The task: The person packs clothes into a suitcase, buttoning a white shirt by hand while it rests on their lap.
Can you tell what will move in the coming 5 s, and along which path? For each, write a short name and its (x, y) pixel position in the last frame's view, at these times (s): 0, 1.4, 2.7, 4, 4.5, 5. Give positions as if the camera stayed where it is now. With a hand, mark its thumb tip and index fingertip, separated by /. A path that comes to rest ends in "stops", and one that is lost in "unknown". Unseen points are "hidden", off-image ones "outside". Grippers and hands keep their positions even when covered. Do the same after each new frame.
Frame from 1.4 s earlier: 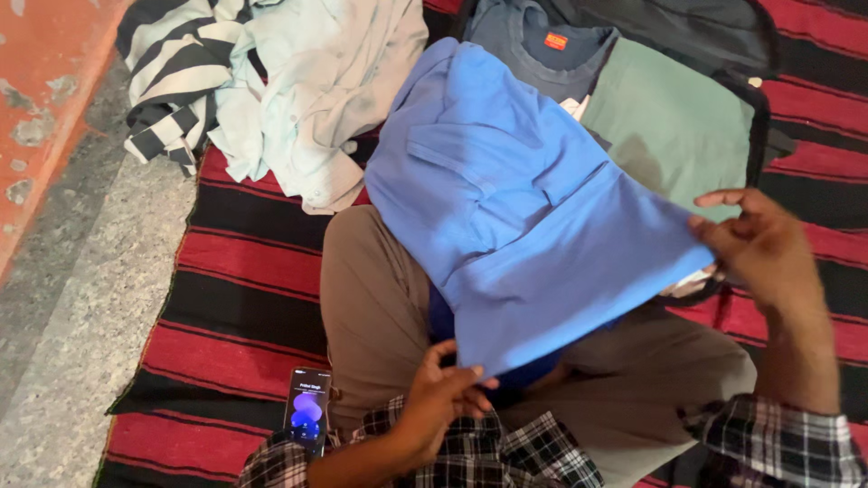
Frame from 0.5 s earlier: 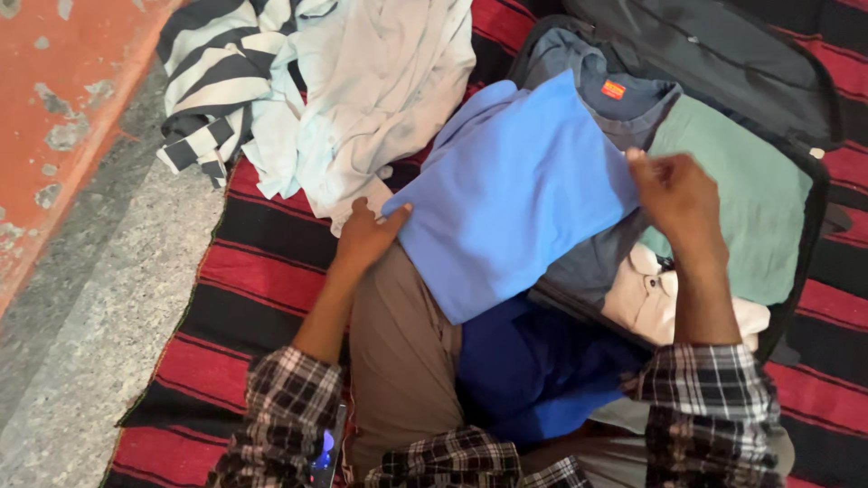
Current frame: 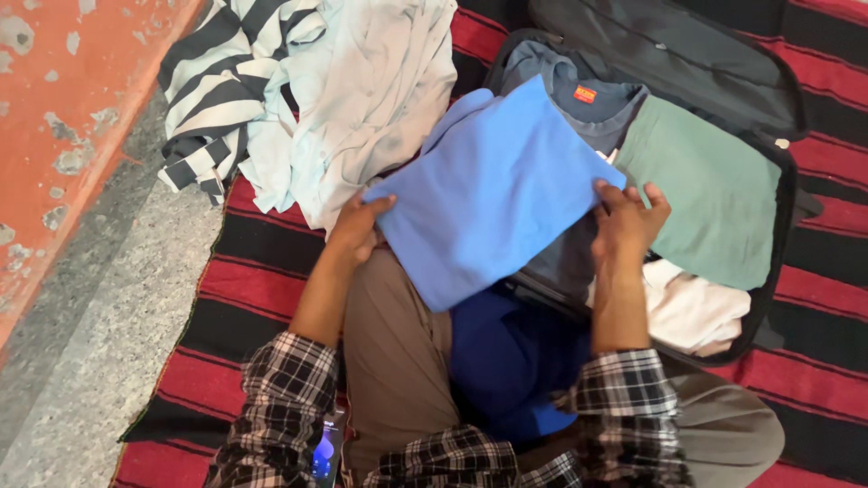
light blue polo shirt: (495, 190) (565, 217) (664, 185) (638, 237) (636, 232) (646, 235)
left hand: (392, 199)/(390, 190) (498, 223)/(459, 164) (581, 22)/(570, 18) (559, 217)/(550, 174) (548, 245)/(532, 209) (586, 266)/(610, 226)
right hand: (601, 187)/(648, 184) (647, 299)/(658, 295) outside (739, 264)/(747, 247) (695, 313)/(738, 291) (637, 324)/(669, 301)

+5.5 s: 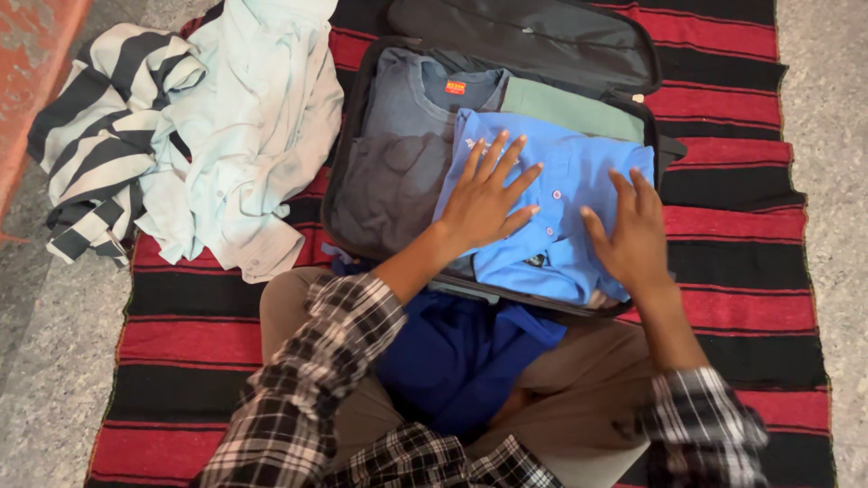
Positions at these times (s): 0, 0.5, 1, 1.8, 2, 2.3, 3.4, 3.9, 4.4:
light blue polo shirt: (556, 207) (566, 186) (556, 191) (542, 209) (555, 209) (556, 209) (542, 211) (532, 202) (631, 202)
left hand: (535, 212)/(539, 166) (534, 219)/(541, 163) (541, 235)/(554, 184) (511, 234)/(500, 172) (513, 237)/(495, 177) (513, 239)/(494, 180) (505, 229)/(498, 182) (298, 208)/(224, 189) (261, 178)/(270, 179)
right hand: (585, 213)/(618, 174) (580, 208)/(613, 170) (562, 233)/(582, 188) (544, 219)/(568, 175) (510, 199)/(528, 156) (507, 196)/(525, 158) (510, 212)/(531, 173) (521, 230)/(539, 204) (528, 240)/(532, 222)

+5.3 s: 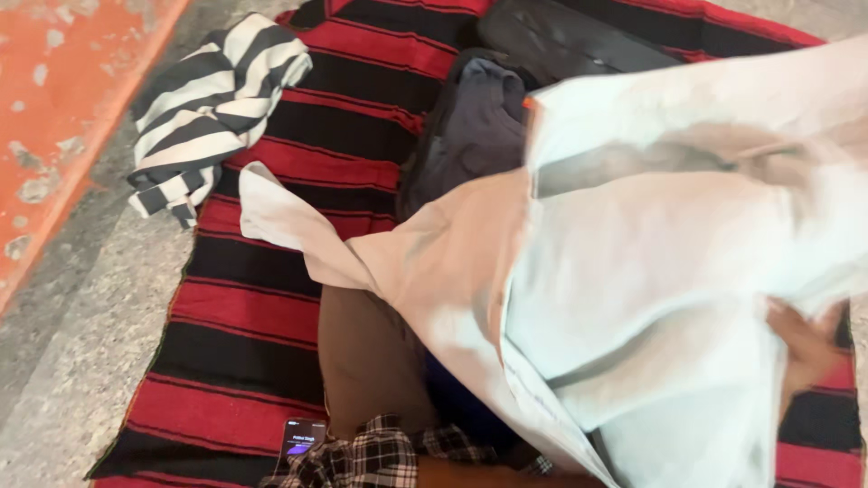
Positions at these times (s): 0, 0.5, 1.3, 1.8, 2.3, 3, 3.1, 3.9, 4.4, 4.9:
white button-up shirt: (624, 278) (564, 307) (599, 320) (587, 309) (579, 313) (572, 315) (574, 322) (570, 337) stops
left hand: (513, 402)/(515, 363) (399, 281)/(372, 244) (574, 309)/(573, 284) (531, 192)/(525, 193) (495, 164)/(494, 140) (561, 183)/(545, 170) (567, 204)/(552, 170) (567, 267)/(598, 240) (583, 268)/(582, 259) (586, 270)/(576, 269)
right hand: (703, 268)/(723, 226) (626, 341)/(661, 318) (697, 249)/(710, 241) (683, 246)/(695, 215) (744, 238)/(753, 238) (698, 216)/(715, 215) (673, 238)/(703, 224) (611, 288)/(615, 281) (594, 278)/(598, 275) (599, 278)/(603, 278)

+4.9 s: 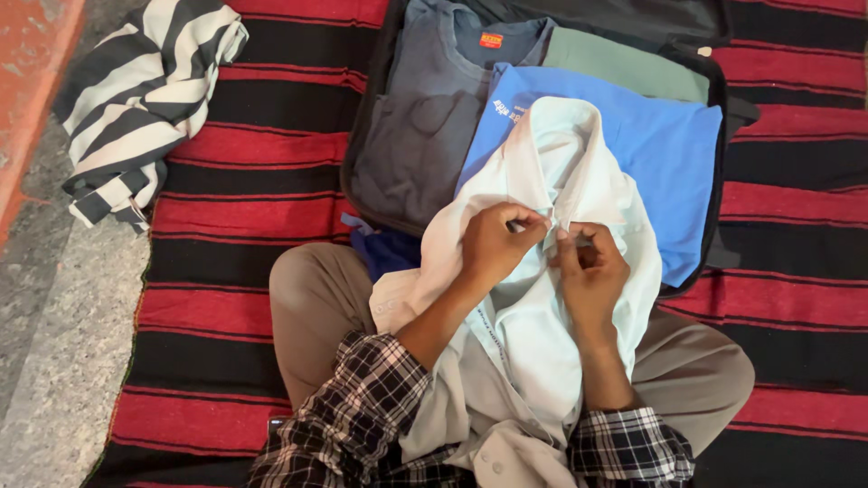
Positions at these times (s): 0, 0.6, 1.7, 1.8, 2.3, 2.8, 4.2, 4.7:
right hand: (560, 232)/(565, 230) (557, 235)/(562, 225) (545, 239)/(553, 229) (545, 241)/(553, 229) (545, 239)/(558, 233) (541, 242)/(556, 237) (548, 247)/(554, 243) (554, 245)/(554, 234)

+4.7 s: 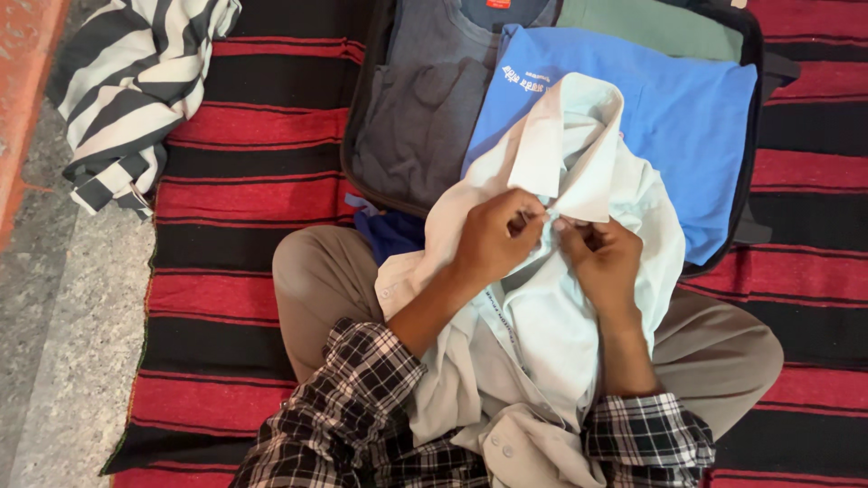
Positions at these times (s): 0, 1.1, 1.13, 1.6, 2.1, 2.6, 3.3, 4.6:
white button-up shirt: (538, 291) (565, 236) (564, 234) (555, 242) (556, 248) stops
left hand: (549, 223)/(539, 214) (569, 126)/(571, 119) (568, 140)/(572, 132) (582, 164)/(567, 147) (585, 172)/(576, 164) (595, 179)/(589, 172) (567, 185)/(566, 182) (571, 192)/(568, 188)
right hand: (561, 227)/(561, 216) (638, 107)/(641, 103) (623, 126)/(632, 122) (606, 170)/(639, 148) (647, 141)/(657, 140) (622, 178)/(637, 175) (607, 192)/(600, 194) (585, 200)/(589, 190)

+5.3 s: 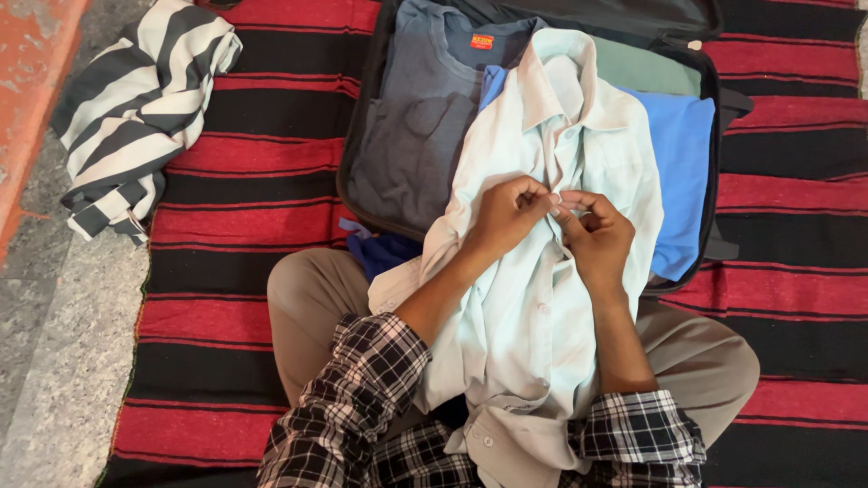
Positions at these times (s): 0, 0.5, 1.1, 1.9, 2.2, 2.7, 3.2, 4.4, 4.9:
left hand: (553, 199)/(549, 200) (554, 201)/(550, 201) (549, 201)/(548, 199) (549, 201)/(548, 200) (547, 202)/(548, 200) (545, 202)/(546, 200) (549, 202)/(545, 203) (551, 195)/(548, 193) (504, 81)/(496, 66)
right hand: (556, 209)/(562, 197) (564, 203)/(562, 199) (571, 208)/(563, 200) (572, 208)/(562, 201) (556, 214)/(562, 204) (558, 207)/(560, 201) (552, 210)/(558, 204) (575, 198)/(566, 204) (609, 132)/(625, 124)

